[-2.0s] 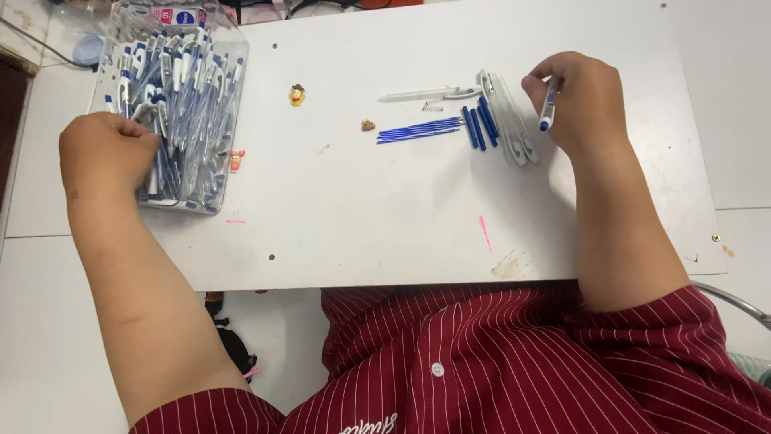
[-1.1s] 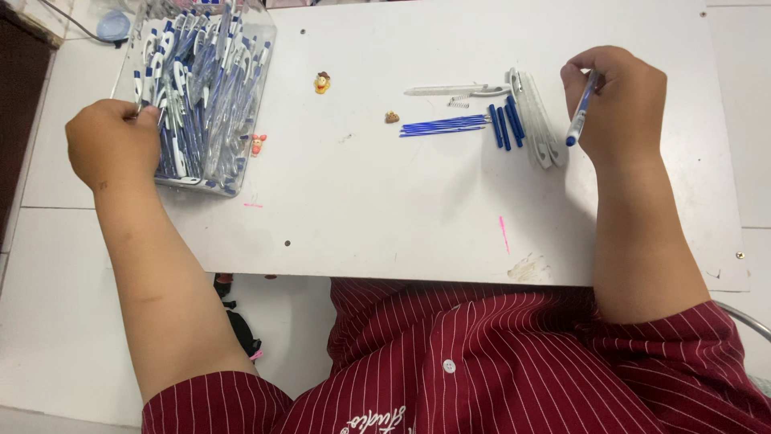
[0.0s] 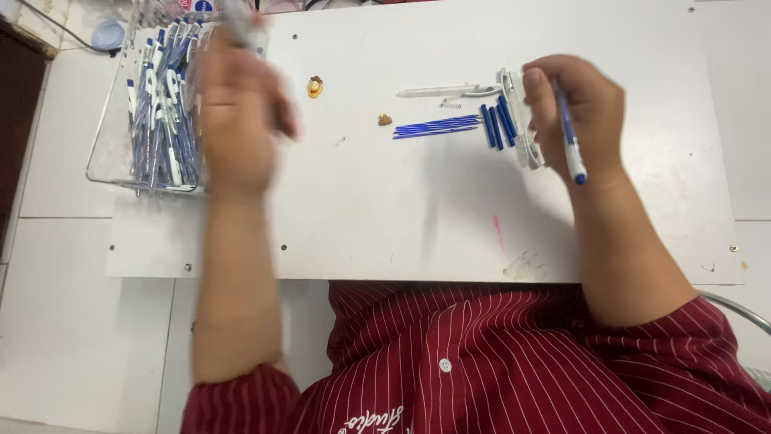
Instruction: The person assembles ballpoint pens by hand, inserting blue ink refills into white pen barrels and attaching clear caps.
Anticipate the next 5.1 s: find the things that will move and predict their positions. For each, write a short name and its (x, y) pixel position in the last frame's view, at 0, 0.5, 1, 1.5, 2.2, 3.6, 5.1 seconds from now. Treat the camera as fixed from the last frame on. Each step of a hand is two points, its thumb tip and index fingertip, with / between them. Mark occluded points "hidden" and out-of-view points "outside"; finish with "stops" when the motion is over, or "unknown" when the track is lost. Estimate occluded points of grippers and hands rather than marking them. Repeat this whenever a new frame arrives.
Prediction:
blue and white ballpoint pen: (567, 127) (574, 141) (552, 142) (557, 143) (551, 136) (553, 143) (567, 121)
clear pen barrel with white clip: (245, 42) (454, 116) (462, 121) (470, 120) (457, 134) (445, 147) (450, 152)
dark blue pen plunger: (233, 42) (465, 44) (485, 58) (489, 60) (478, 67) (480, 79) (487, 87)
left hand: (240, 50)/(258, 23) (457, 109)/(471, 86) (461, 122)/(487, 91) (465, 130)/(484, 92) (455, 129)/(480, 88) (446, 154)/(479, 84) (462, 142)/(484, 87)
right hand: (531, 70)/(525, 78) (506, 112)/(510, 100) (476, 117)/(479, 105) (490, 114)/(487, 108) (479, 122)/(477, 122) (483, 124)/(479, 105) (528, 73)/(497, 78)

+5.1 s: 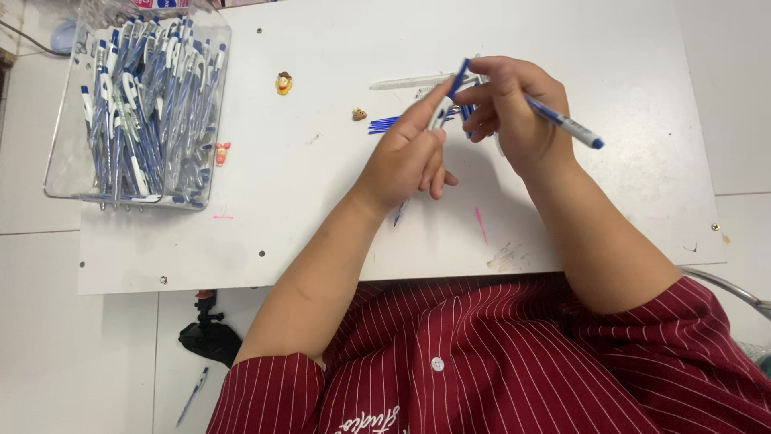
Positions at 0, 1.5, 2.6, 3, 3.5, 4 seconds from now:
blue and white ballpoint pen: (542, 110) (439, 191) (683, 47) (599, 69) (535, 77) (548, 73)
clear pen barrel with white clip: (425, 147) (389, 139) (586, 23) (537, 54) (526, 112) (513, 99)
dark blue pen plunger: (459, 77) (483, 103) stops
blue ink refill: hidden (396, 151) (417, 101) (418, 108) (417, 107) (409, 109)
left hand: (437, 136)/(456, 77) (373, 97)/(383, 87) (407, 106)/(415, 104) (400, 108)/(407, 98) (400, 113)/(401, 99) (127, 132)/(112, 150)
right hand: (499, 61)/(469, 67) (406, 163)/(396, 161) outside (572, 6)/(574, 13) (512, 67)/(525, 62) (531, 62)/(543, 56)

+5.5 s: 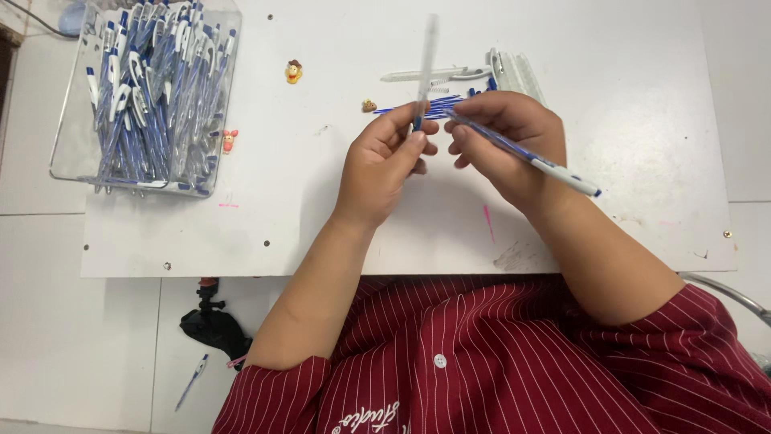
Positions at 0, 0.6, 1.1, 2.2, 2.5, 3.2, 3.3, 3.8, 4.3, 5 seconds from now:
blue and white ballpoint pen: (524, 153) (528, 149) (478, 166) (511, 145) (528, 139) (506, 180) (510, 174) (529, 147) stops
clear pen barrel with white clip: (424, 84) (428, 124) (385, 120) (424, 182) (425, 184) (412, 169) (410, 170) (404, 167) (423, 185) (425, 185)
dark blue pen plunger: hidden hidden (352, 79) (458, 129) (460, 133) (429, 116) (428, 115) (426, 103) (464, 133) (464, 131)
left hand: (421, 137)/(425, 105) (420, 135)/(381, 82) (388, 122)/(385, 91) (434, 181)/(447, 136) (437, 180)/(451, 139) (411, 146)/(435, 116) (413, 144)/(435, 116) (413, 135)/(434, 108) (442, 162)/(454, 128) (443, 162)/(437, 145)
right hand: (456, 131)/(457, 106) (460, 119)/(467, 118) (429, 137)/(430, 123) (459, 117)/(458, 135) (479, 104)/(482, 119) (441, 171)/(440, 157) (445, 159)/(439, 147) (478, 128)/(463, 112) (468, 122)/(456, 121) (470, 125)/(468, 129)

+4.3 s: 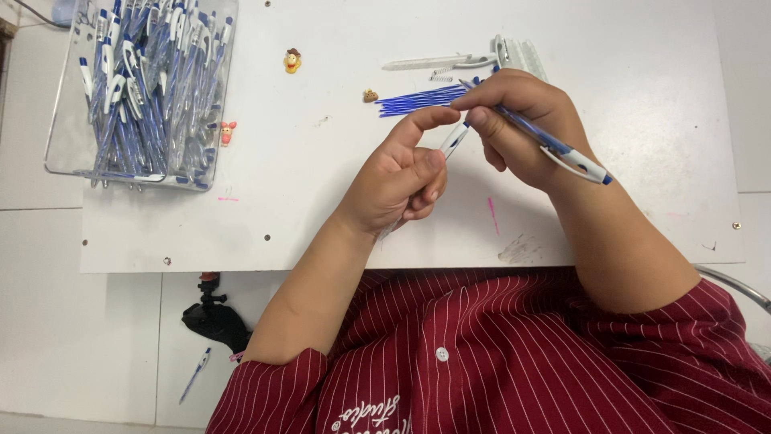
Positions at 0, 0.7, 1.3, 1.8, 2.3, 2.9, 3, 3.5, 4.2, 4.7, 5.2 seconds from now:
blue and white ballpoint pen: (537, 133) (535, 138) (562, 132) (508, 171) (501, 170) (537, 130) (519, 143) (524, 137) (550, 127) (502, 174) (499, 173)
clear pen barrel with white clip: (424, 177) (426, 177) (405, 173) (405, 168) (404, 163) (412, 168) (416, 173) (410, 184) (409, 175) (405, 162) (406, 163)
dark blue pen plunger: (467, 123) (467, 121) (443, 108) (437, 102) (432, 98) (445, 110) (452, 117) (458, 126) (450, 113) (431, 97) (431, 98)
left hand: (445, 153)/(456, 118) (445, 153)/(439, 135) (420, 138)/(448, 107) (420, 133)/(443, 97) (418, 129)/(439, 93) (426, 137)/(455, 95) (430, 146)/(456, 105) (434, 148)/(469, 121) (429, 138)/(459, 120) (414, 126)/(440, 98) (421, 127)/(441, 98)
right hand: (471, 111)/(459, 110) (473, 114)/(471, 119) (513, 111)/(459, 105) (440, 158)/(438, 151) (437, 153)/(435, 153) (490, 98)/(463, 79) (455, 126)/(447, 99) (457, 126)/(458, 123) (483, 99)/(462, 89) (436, 164)/(428, 152) (437, 150)/(424, 145)

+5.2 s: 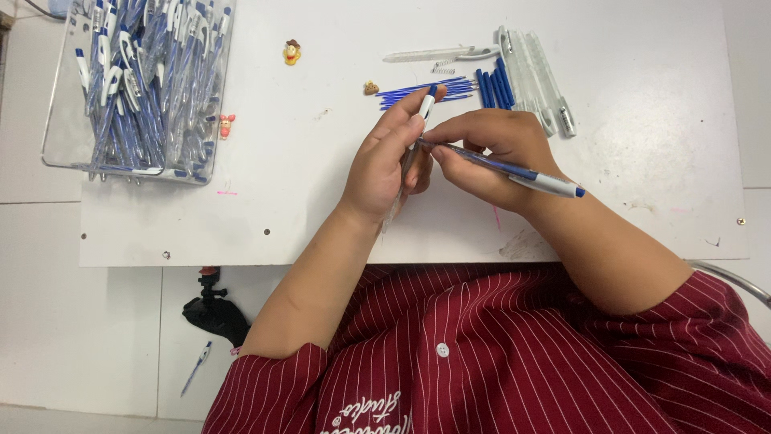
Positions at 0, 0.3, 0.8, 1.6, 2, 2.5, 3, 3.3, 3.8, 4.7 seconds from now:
blue and white ballpoint pen: (501, 168) (504, 169) (503, 168) (504, 169) (525, 131) (557, 102) (533, 145) (512, 153) (507, 157) (503, 157)
clear pen barrel with white clip: (407, 157) (407, 157) (406, 156) (409, 157) (418, 170) (415, 176) (403, 164) stops
dark blue pen plunger: (432, 90) (431, 89) (431, 91) (434, 92) (456, 112) (470, 105) (434, 82) (441, 85) (439, 83) (433, 81)
left hand: (422, 120)/(442, 91) (417, 118)/(442, 86) (415, 118)/(446, 89) (416, 125)/(441, 87) (435, 138)/(462, 107) (436, 138)/(473, 121) (414, 122)/(444, 96) (422, 127)/(447, 97) (422, 126)/(445, 86) (418, 124)/(440, 83)
right hand: (438, 144)/(425, 139) (441, 146)/(424, 139) (437, 147)/(422, 140) (442, 144)/(425, 141) (455, 112)/(448, 105) (485, 83)/(477, 90) (458, 132)/(451, 119) (444, 137)/(447, 123) (450, 129)/(452, 124) (448, 130)/(450, 128)

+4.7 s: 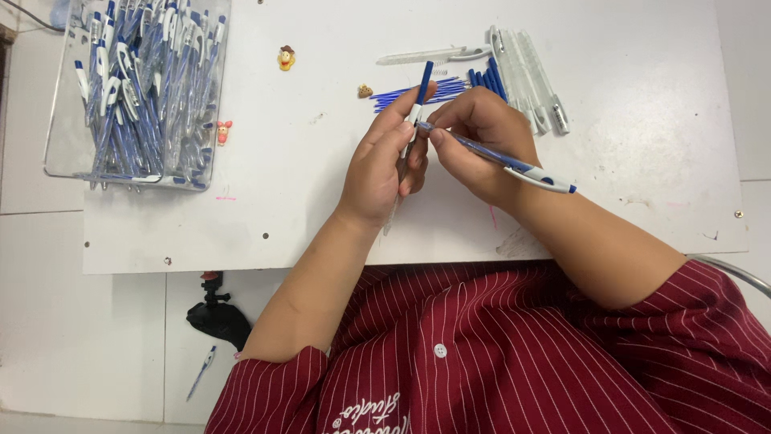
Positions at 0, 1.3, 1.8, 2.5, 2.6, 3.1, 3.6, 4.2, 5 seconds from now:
blue and white ballpoint pen: (496, 157) (588, 57) (502, 89) (544, 93) (574, 72) (582, 43) (616, 30) (589, 43) (538, 116)
clear pen barrel with white clip: (401, 163) (413, 174) (427, 170) (476, 83) (494, 70) (579, 76) (557, 79) (557, 79) hidden
dark blue pen plunger: (424, 83) (521, 50) (499, 89) (498, 84) (498, 83) (498, 83) (498, 83) (498, 83) hidden
left hand: (411, 126)/(432, 85) (427, 138)/(453, 121) (424, 129)/(427, 111) (428, 127)/(431, 137) (439, 142)/(441, 132) (431, 144)/(428, 135) (253, 75)/(250, 61) (114, 103)/(125, 104) (428, 87)/(451, 62)
right hand: (441, 131)/(443, 130) (518, 33)/(524, 34) (484, 65)/(498, 43) (474, 81)/(474, 66) (505, 40)/(503, 57) (560, 26)/(567, 29) outside/(592, 11) (575, 23)/(578, 20) (468, 102)/(472, 81)

